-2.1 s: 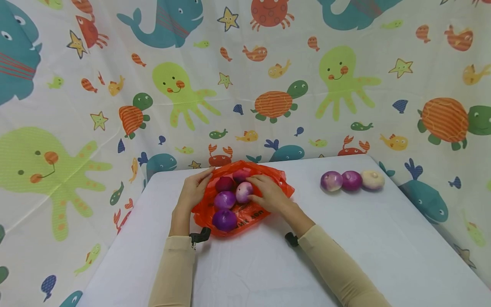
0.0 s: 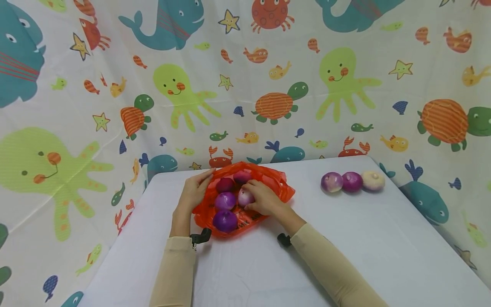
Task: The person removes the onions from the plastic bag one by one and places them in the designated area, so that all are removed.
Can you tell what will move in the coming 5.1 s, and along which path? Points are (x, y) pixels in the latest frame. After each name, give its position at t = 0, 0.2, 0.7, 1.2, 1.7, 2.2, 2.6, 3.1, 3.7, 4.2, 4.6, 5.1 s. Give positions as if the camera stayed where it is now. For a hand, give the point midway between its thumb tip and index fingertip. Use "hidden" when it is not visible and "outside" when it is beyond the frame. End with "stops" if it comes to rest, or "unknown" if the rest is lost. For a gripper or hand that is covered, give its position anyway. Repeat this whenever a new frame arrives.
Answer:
pale purple onion: (246, 197) (248, 196) (251, 193) (258, 186) (267, 180) (278, 176) (284, 172) (291, 169) (301, 167) (304, 170) (305, 173) (306, 176)
right hand: (238, 198) (240, 198) (243, 195) (251, 189) (261, 182) (271, 178) (277, 175) (284, 170) (294, 168) (297, 170) (299, 172) (299, 175)

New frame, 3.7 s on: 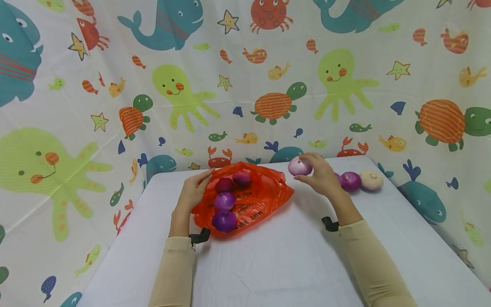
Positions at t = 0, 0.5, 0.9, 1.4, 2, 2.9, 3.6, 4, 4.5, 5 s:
pale purple onion: (300, 167) (303, 170) (304, 173) (305, 176) (306, 180) (307, 184) stops
right hand: (293, 168) (296, 170) (298, 172) (298, 176) (298, 179) (300, 182) (301, 182) (301, 182) (300, 178) (285, 171)

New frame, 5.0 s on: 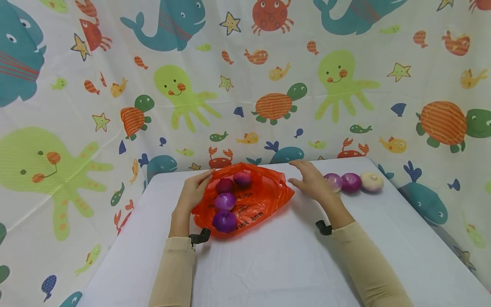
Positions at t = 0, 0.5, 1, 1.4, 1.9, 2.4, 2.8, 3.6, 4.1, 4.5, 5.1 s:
large dark purple onion: (225, 222) (225, 222) (225, 222) (225, 222) (223, 222) (223, 222) (224, 223) (244, 203) (273, 189) (294, 183) (317, 180)
right hand: (285, 172) (266, 177) (250, 184) (227, 202) (218, 219) (214, 224) (215, 226) (237, 204) (266, 191) (285, 185) (311, 181)

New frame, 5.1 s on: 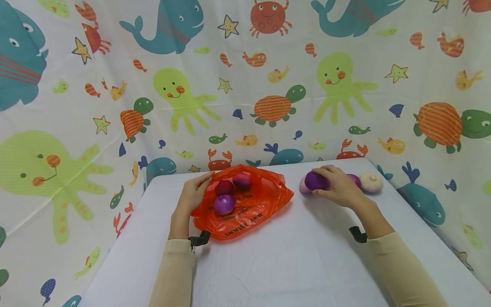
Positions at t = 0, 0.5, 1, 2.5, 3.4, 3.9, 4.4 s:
large dark purple onion: (316, 181) (341, 177) (369, 180) (382, 199) (385, 198) stops
right hand: (310, 182) (335, 178) (361, 182) (377, 199) (381, 197) (383, 197) (379, 173)

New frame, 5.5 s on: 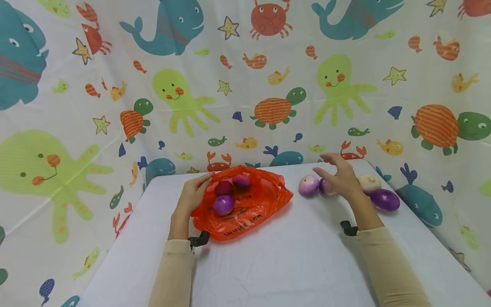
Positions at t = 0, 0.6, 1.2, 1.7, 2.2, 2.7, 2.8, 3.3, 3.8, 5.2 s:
right hand: (314, 163) (283, 167) (264, 175) (255, 179) (245, 184) (239, 189) (237, 191) (231, 195) (223, 200) (214, 206)

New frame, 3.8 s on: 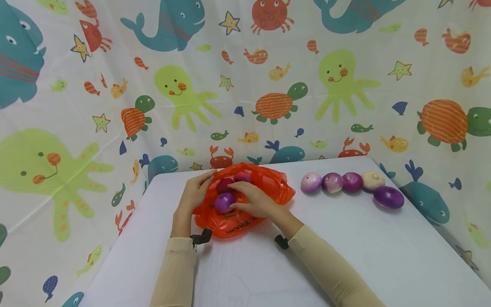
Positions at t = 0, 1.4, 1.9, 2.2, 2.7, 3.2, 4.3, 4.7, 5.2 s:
bright violet onion: (225, 203) (224, 204) (225, 205) (226, 206) (226, 208) (231, 202) (249, 187) (257, 179) (271, 175)
right hand: (224, 197) (215, 203) (216, 206) (217, 208) (217, 208) (222, 203) (240, 188) (249, 181) (262, 176)

